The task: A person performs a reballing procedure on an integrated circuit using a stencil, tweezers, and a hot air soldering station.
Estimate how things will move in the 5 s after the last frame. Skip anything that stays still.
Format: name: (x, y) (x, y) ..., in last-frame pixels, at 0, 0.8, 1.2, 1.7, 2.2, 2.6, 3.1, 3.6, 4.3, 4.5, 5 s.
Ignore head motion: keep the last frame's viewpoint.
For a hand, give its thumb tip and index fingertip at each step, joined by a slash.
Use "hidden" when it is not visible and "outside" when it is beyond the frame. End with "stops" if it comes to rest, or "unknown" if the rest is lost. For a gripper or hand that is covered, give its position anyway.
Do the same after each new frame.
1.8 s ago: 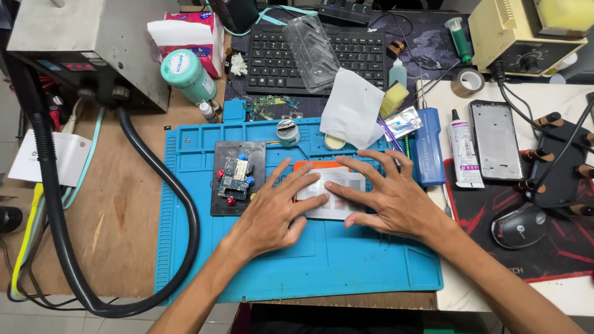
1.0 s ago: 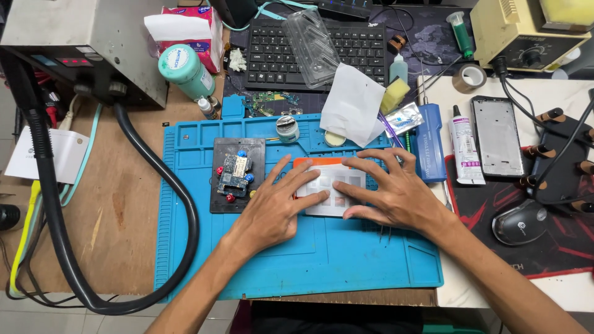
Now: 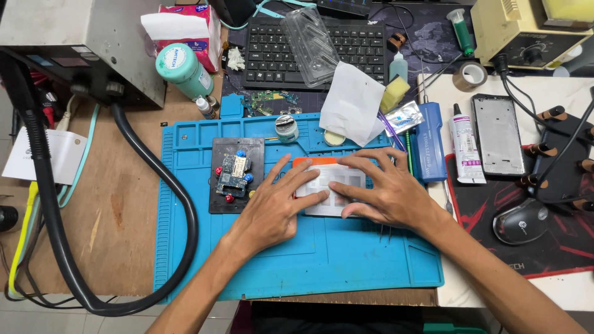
right hand: (341, 218)/(335, 190) (335, 219)/(330, 187) (335, 222)/(326, 187) (340, 220)/(332, 187) (341, 216)/(337, 183) (339, 219)/(341, 190) (394, 146)/(399, 146) (410, 156)/(429, 158) (427, 154)/(424, 147) (412, 170)/(415, 166) (424, 148)/(441, 151)

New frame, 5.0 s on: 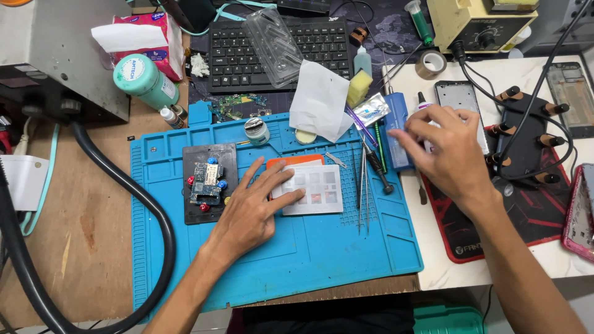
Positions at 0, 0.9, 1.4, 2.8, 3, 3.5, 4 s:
curved metal tweezers: (403, 63) (396, 70) (389, 68) (362, 116) (349, 160) (347, 159) (345, 169)
left hand: (266, 205)/(302, 192) (267, 202)/(305, 188) (279, 199)/(304, 187) (266, 204)/(303, 191) (267, 205)/(303, 191) (266, 199)/(303, 196) (266, 199)/(301, 196)
right hand: (390, 138)/(406, 139) (409, 69)/(407, 60) (408, 62)/(395, 55) (364, 116)/(356, 112) (346, 154)/(335, 153) (342, 157)/(329, 151) (335, 167)/(333, 159)

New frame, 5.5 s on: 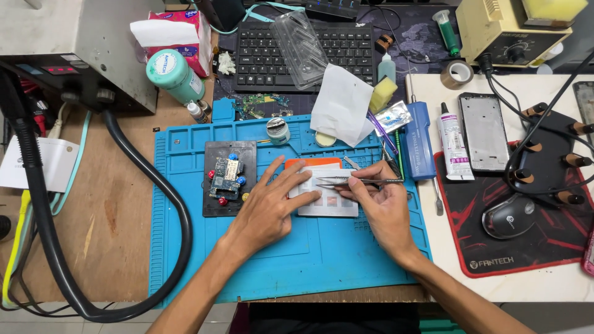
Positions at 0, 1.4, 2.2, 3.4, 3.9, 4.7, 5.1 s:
left hand: (283, 197)/(317, 198) (282, 199)/(316, 198) (285, 205)/(317, 199) (180, 155)/(189, 141) (116, 102)/(104, 108) (109, 95)/(103, 107) (110, 95)/(101, 105)

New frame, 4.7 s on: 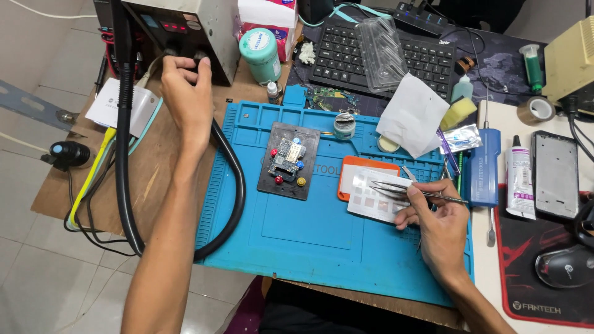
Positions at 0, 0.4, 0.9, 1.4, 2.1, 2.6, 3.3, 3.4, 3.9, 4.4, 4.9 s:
black hot air gun with hose: (122, 32) (122, 32) (122, 32) (122, 32) (122, 32) (122, 32) (122, 32) (122, 32) (118, 31) outside (208, 109)
left hand: (204, 58)/(194, 68) (205, 58)/(194, 66) (202, 56)/(199, 68) (202, 55)/(199, 67) (199, 53)/(200, 69) (197, 53)/(202, 70) (109, 55)/(147, 59) (107, 59)/(138, 60) (105, 50)/(125, 48) outside/(3, 17) (77, 133)/(121, 115)

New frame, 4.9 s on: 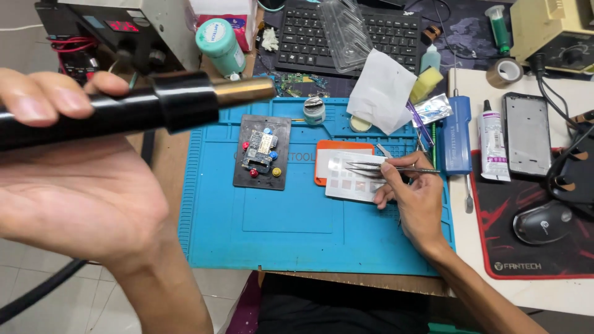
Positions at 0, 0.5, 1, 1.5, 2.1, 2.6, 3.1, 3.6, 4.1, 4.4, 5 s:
black hot air gun with hose: (125, 109) (305, 132) (335, 126) (328, 131) (346, 134) (352, 125) (343, 132) (331, 128) (344, 136) (339, 126) (338, 129)
left hand: outside/(29, 127) (307, 113)/(276, 120) (373, 120)/(343, 122) (365, 123)/(335, 126) (386, 130)/(360, 132) (397, 121)/(369, 121) (388, 127)/(362, 129) (375, 124)/(350, 132) (386, 133)/(360, 133) (387, 122)/(360, 130) (386, 129)/(357, 133)

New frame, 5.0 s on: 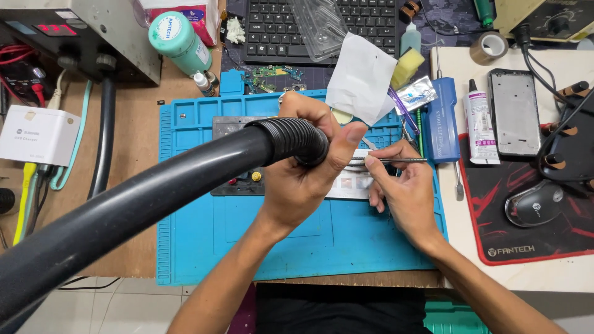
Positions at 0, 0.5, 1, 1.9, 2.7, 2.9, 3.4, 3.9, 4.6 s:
black hot air gun with hose: (299, 140) (284, 139) (299, 144) (302, 145) (302, 142) (301, 137) (284, 147) (276, 153) (277, 151)
left hand: (358, 131)/(326, 137) (338, 120)/(309, 131) (354, 130)/(325, 133) (358, 133)/(328, 138) (352, 124)/(325, 135) (355, 124)/(329, 136) (331, 122)/(307, 135) (326, 124)/(299, 139) (326, 123)/(298, 138)

